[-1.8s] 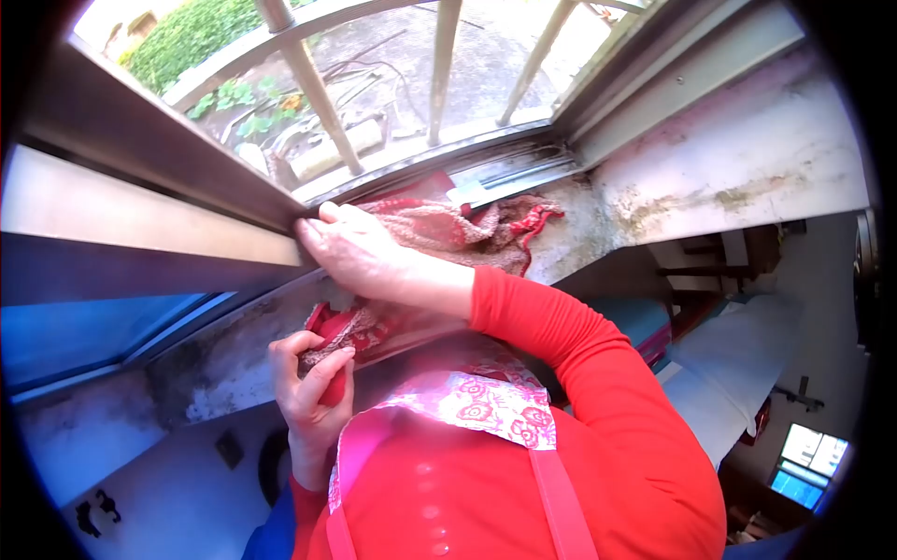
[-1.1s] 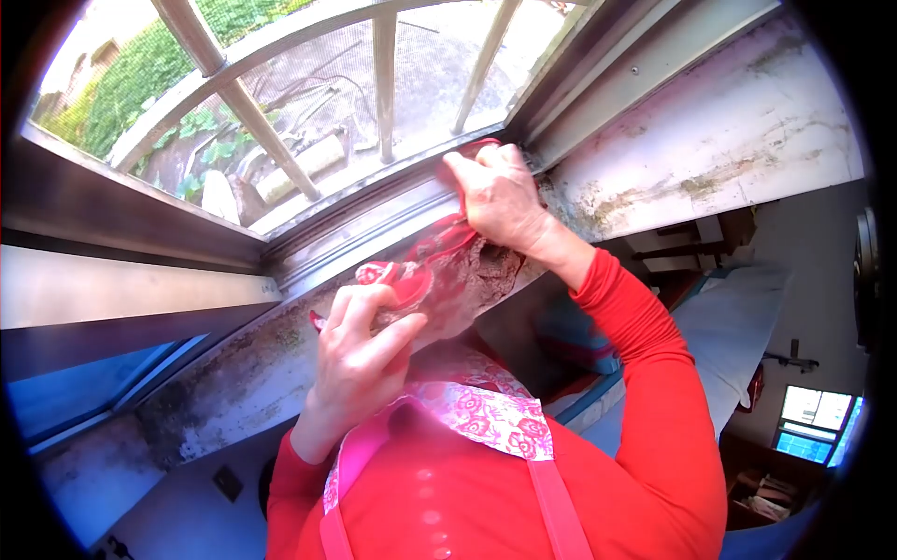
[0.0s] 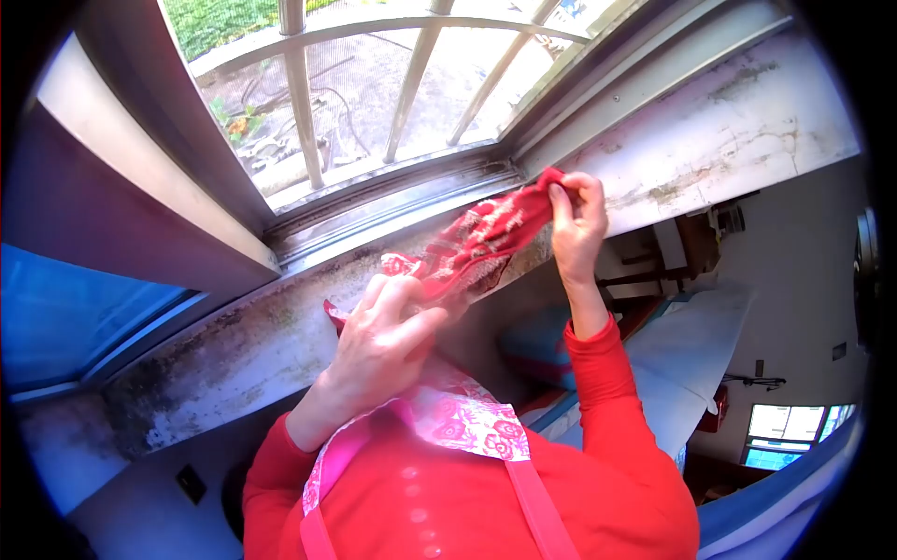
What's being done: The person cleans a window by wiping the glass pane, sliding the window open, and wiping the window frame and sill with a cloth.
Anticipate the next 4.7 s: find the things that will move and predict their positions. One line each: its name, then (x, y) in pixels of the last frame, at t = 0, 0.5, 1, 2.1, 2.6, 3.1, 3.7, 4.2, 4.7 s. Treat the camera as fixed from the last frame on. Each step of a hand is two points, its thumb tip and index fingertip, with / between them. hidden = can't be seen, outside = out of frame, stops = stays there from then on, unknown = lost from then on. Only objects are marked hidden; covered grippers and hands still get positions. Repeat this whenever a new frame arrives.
red and beige patterned cloth: (465, 249) (449, 269) (445, 265) (359, 290) (344, 290) (370, 291) (485, 253) (326, 339) (484, 255)
left hand: (430, 334)/(442, 315) (389, 322)/(410, 301) (357, 336)/(381, 322) (347, 351)/(352, 335) (295, 379)/(294, 364) (287, 373)/(284, 368) (452, 304)/(472, 274) (264, 387)/(277, 365) (436, 316)/(465, 290)
right hand: (553, 186)/(563, 182) (492, 276)/(499, 229) (550, 229)/(543, 219) (373, 258)/(365, 240) (310, 291)/(291, 275) (378, 306)/(370, 272) (462, 239)/(509, 197) (299, 326)/(320, 290) (489, 212)/(524, 205)

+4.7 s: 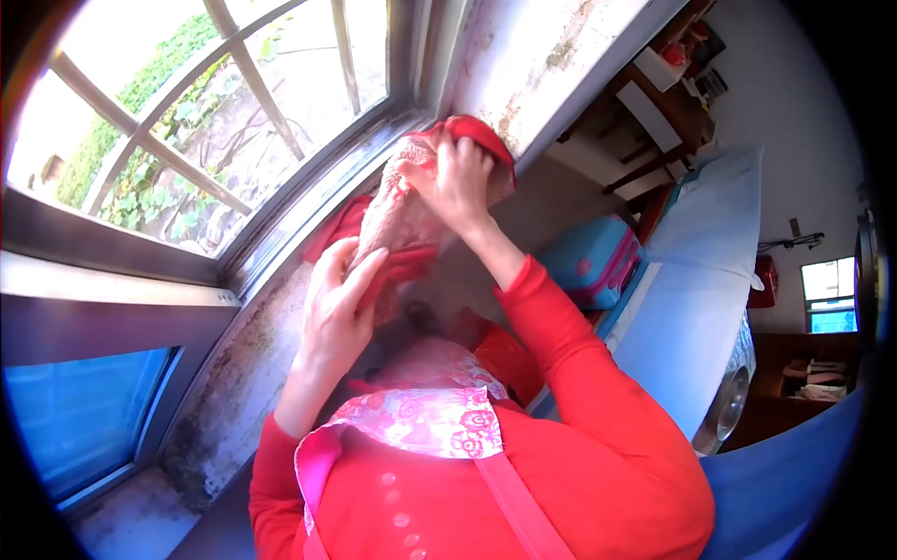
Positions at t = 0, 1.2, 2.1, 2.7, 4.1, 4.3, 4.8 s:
red and beige patterned cloth: (402, 210) (303, 330) (234, 408) (327, 318) (195, 451) (183, 456) (181, 469)
sliding window sash with blue-tinted glass: (81, 406) (81, 406) (81, 406) (81, 406) (81, 406) (81, 406) (43, 396)
left hand: (370, 291)/(381, 255) (265, 422)/(259, 394) (198, 446)/(175, 420) (324, 396)/(305, 381) (211, 493)/(196, 492) (195, 494)/(183, 490) (114, 493)/(100, 500)
right hand: (398, 166)/(438, 142) (268, 312)/(308, 266) (226, 382)/(212, 361) (344, 345)/(291, 318) (201, 479)/(192, 471) (188, 479)/(177, 469) (164, 398)/(143, 398)

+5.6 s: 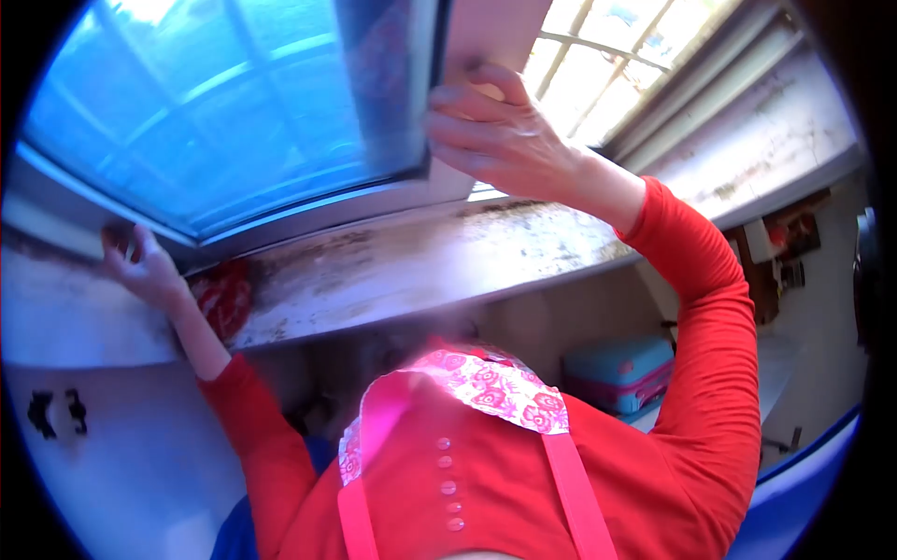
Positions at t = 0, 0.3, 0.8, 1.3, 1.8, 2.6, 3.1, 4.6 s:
sliding window sash with blue-tinted glass: (245, 91) (310, 74) (514, 6) outside outside outside (477, 31) (477, 31)
left hand: (135, 225)/(107, 230) (159, 210)/(128, 209) (308, 166)/(270, 134) (408, 121)/(320, 90) (378, 89)/(291, 56) (392, 94)/(289, 54) (283, 68)/(218, 72) unknown
right hand: (462, 147)/(444, 141) (513, 139)/(502, 134) (636, 141)/(630, 134) (662, 154)/(657, 145) (657, 153)/(655, 149) (659, 164)/(661, 166) (625, 253)/(632, 240) (495, 240)/(493, 238)

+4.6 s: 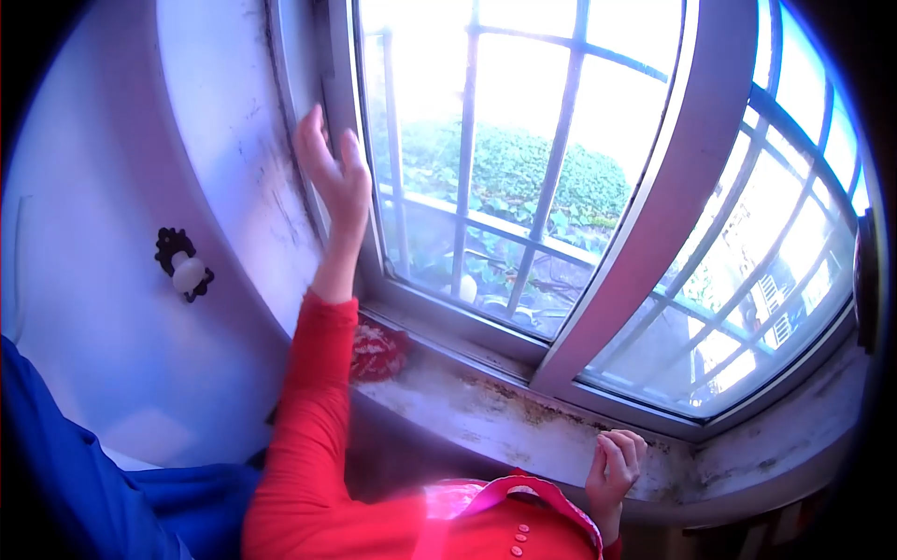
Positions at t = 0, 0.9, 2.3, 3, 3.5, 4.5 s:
red and beige patterned cloth: (376, 351) (375, 347) (386, 333) (399, 344) (457, 366) (375, 354)
left hand: (346, 134)/(319, 107) (380, 368)/(366, 335) (376, 344)/(370, 333) (385, 349)/(387, 334) (441, 391)/(445, 369) (353, 355)/(344, 336)
right hand: (602, 443)/(602, 440) (500, 419)/(498, 413) (402, 319)/(413, 287) (423, 322)/(433, 297) (531, 367)/(543, 347) (350, 332)/(371, 299)

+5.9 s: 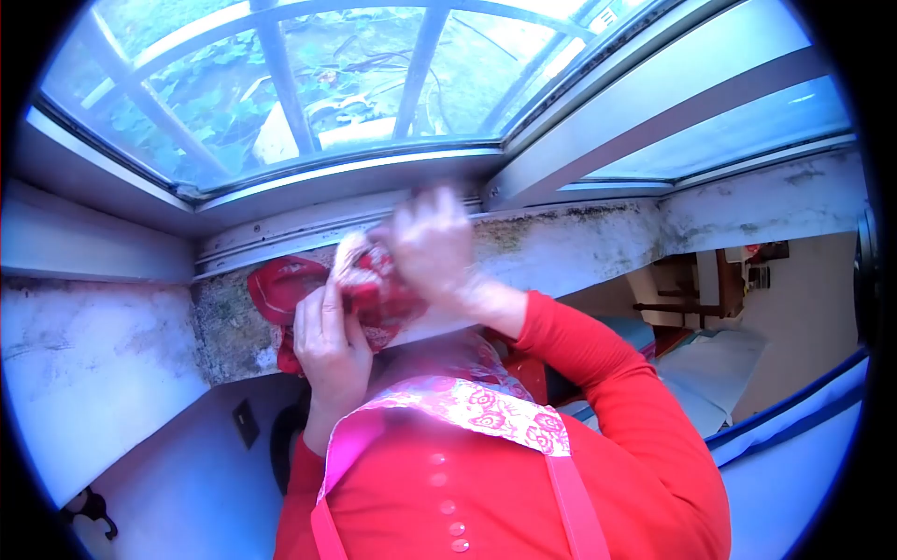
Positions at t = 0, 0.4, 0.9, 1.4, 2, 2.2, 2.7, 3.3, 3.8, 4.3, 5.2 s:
red and beige patterned cloth: (350, 287) (292, 300) (312, 293) (260, 300) (232, 321) (235, 316) (231, 320) (224, 324) (234, 316) (229, 307) (193, 326)
left hand: (346, 312)/(335, 280) (261, 333)/(245, 311) (301, 331)/(299, 296) (257, 336)/(245, 309) (235, 351)/(216, 338) (250, 345)/(236, 332) (234, 350)/(217, 332) (243, 348)/(211, 336) (277, 333)/(206, 322) (304, 318)/(209, 289) (139, 487)/(78, 345)
right hand: (370, 235)/(407, 218) (262, 275)/(279, 253) (341, 274)/(325, 238) (271, 277)/(263, 263) (229, 289)/(217, 272) (256, 289)/(239, 268) (245, 288)/(231, 274) (241, 290)/(222, 277) (266, 279)/(253, 262) (233, 297)/(235, 258) (381, 305)/(375, 276)

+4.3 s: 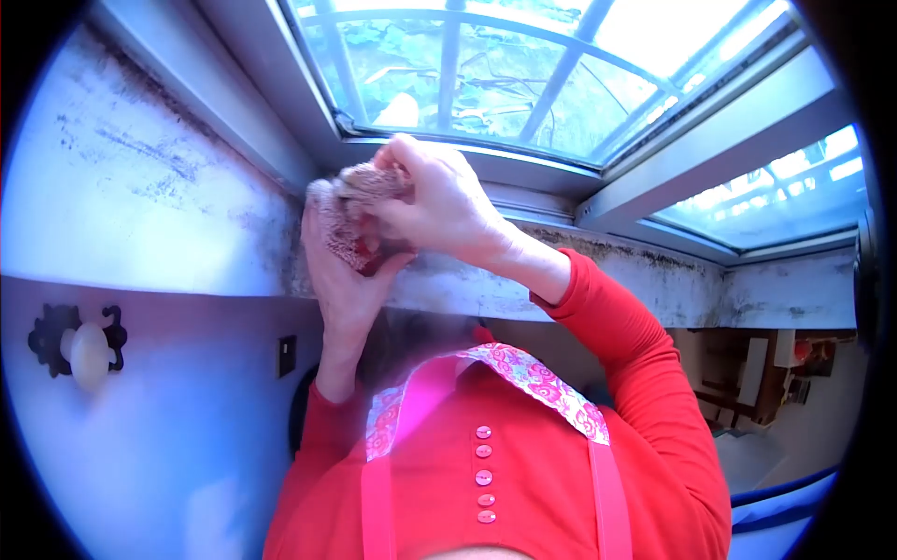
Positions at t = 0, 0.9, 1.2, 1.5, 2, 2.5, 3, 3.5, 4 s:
red and beige patterned cloth: (357, 213) (333, 206) (375, 237) (383, 229) (395, 249) (347, 247) (383, 238) (483, 246) (360, 253)
left hand: (410, 251)/(342, 197) (203, 307)/(203, 185) (251, 292)/(246, 218) (229, 298)/(221, 207) (336, 301)/(296, 259) (335, 298)/(300, 258) (331, 292)/(307, 255) (468, 277)/(447, 232) (317, 301)/(278, 268)
right hand: (372, 201)/(384, 175) (478, 261)/(482, 235) (551, 247)/(546, 236) (544, 207)/(535, 184) (504, 248)/(486, 223) (417, 217)/(412, 200) (457, 220)/(452, 200) (549, 230)/(551, 225) (412, 216)/(418, 213)

